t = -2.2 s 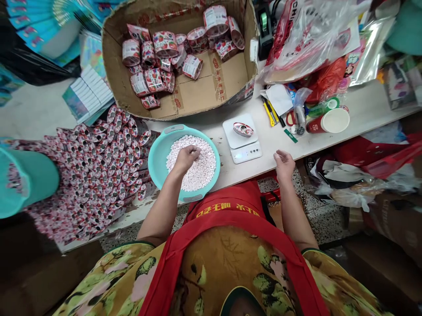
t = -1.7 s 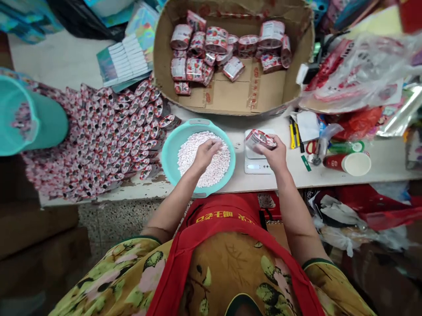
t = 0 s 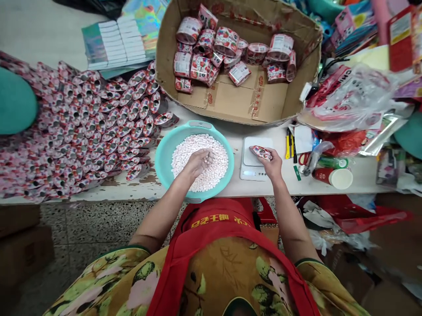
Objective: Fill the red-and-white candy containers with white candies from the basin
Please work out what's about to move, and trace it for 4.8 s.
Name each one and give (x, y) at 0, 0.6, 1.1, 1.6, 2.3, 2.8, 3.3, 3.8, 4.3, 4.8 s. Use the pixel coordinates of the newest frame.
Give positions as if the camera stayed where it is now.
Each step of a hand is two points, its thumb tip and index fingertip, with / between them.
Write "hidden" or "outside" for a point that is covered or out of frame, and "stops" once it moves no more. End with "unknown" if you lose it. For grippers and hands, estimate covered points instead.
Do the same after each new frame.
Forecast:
red-and-white candy container: (261, 153) (261, 152) (261, 152) (208, 153) (138, 154) (137, 171) stops
red-and-white candy container: (239, 74) (239, 74) (239, 74) (239, 74) hidden hidden (232, 152) (207, 165) stops
left hand: (211, 152)/(211, 152) (209, 164)/(209, 161) (224, 158)/(224, 157) unknown
right hand: (257, 157)/(263, 150) (282, 174)/(285, 171) (280, 185)/(282, 182) (283, 181)/(285, 179) unknown

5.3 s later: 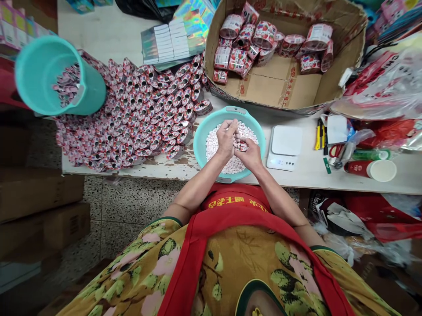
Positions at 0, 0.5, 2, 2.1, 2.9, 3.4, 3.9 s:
red-and-white candy container: (241, 145) (244, 145) (288, 137) stops
red-and-white candy container: (327, 56) (327, 56) hidden (285, 122) (237, 143) (239, 144) (244, 142)
left hand: (238, 116)/(236, 128) (233, 114)/(235, 123) (226, 133)/(229, 141) (229, 132)/(230, 140) (232, 116)/(231, 130) (233, 113)/(234, 128) (240, 111)/(240, 128)

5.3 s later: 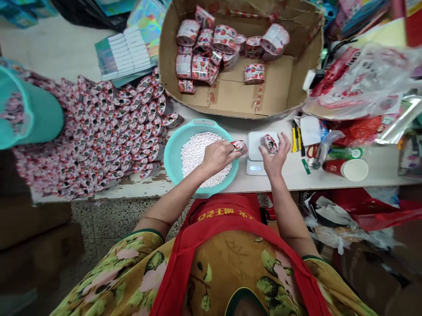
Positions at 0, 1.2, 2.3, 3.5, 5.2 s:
red-and-white candy container: (269, 144) (259, 144) (278, 146) (161, 156) hidden
red-and-white candy container: (239, 147) (209, 173) (276, 182) hidden (215, 134)
left hand: (241, 152)/(234, 157) (205, 152)/(205, 152) (274, 146)/(271, 143) (171, 158)/(163, 164) (211, 145)/(209, 144)
right hand: (254, 148)/(266, 135) (208, 184)/(214, 169) (270, 186)/(274, 179) unknown

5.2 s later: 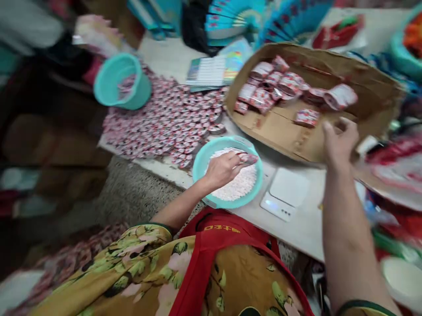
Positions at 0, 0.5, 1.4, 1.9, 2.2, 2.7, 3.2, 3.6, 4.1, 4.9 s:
red-and-white candy container: (247, 159) (160, 158) (162, 162) stops
red-and-white candy container: (307, 118) (288, 137) (246, 180) (225, 177) (225, 175) (228, 172) (229, 171) (229, 170) (231, 173) (256, 179)
left hand: (238, 166)/(236, 164) (162, 160)/(161, 165) (229, 168)/(229, 168) (216, 163)/(216, 162) (218, 162)/(216, 163) (223, 156)/(222, 155) (225, 150)/(223, 156) (226, 147)/(225, 155) unknown

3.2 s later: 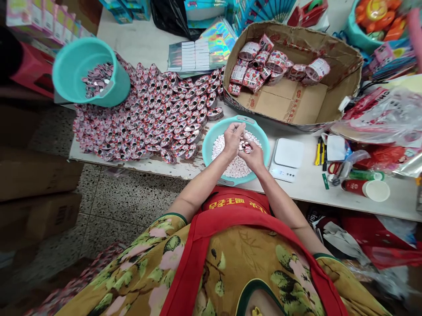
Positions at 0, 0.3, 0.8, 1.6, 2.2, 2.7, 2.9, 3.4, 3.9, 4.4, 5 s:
red-and-white candy container: (246, 147) (247, 145) (250, 147) (272, 148) (297, 149) hidden hidden hidden (295, 149) stops
red-and-white candy container: (251, 78) (251, 78) (251, 78) (251, 78) (251, 78) (264, 99) (270, 108) (286, 134) (243, 153) (241, 149) (242, 148)
right hand: (238, 151)/(242, 146) (239, 148)/(242, 143) (241, 149)/(245, 142) (267, 148)/(270, 142) (293, 148)/(298, 147) unknown

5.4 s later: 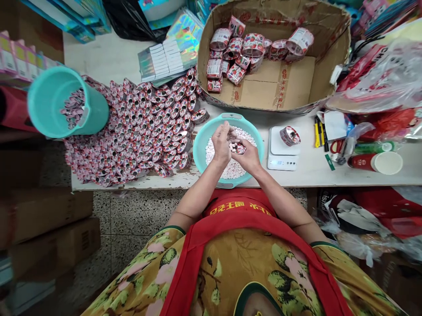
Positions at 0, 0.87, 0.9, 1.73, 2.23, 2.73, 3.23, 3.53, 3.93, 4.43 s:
red-and-white candy container: (237, 147) (243, 161) (245, 162) (205, 146) (186, 162) (186, 168) stops
red-and-white candy container: (236, 75) (236, 75) (236, 75) (236, 75) (228, 67) (244, 104) (262, 148) (240, 158) (235, 155) (240, 154)
left hand: (227, 120)/(233, 131) (231, 133)/(230, 138) (231, 134)/(231, 138) (213, 149)/(209, 152) (194, 166)/(193, 169) (236, 158)/(225, 155) (233, 148)/(233, 149) (232, 141)/(231, 146) (231, 136)/(230, 143) (233, 129)/(232, 140)
right hand: (230, 152)/(233, 144) (241, 169)/(238, 159) (243, 170)/(240, 159) unknown

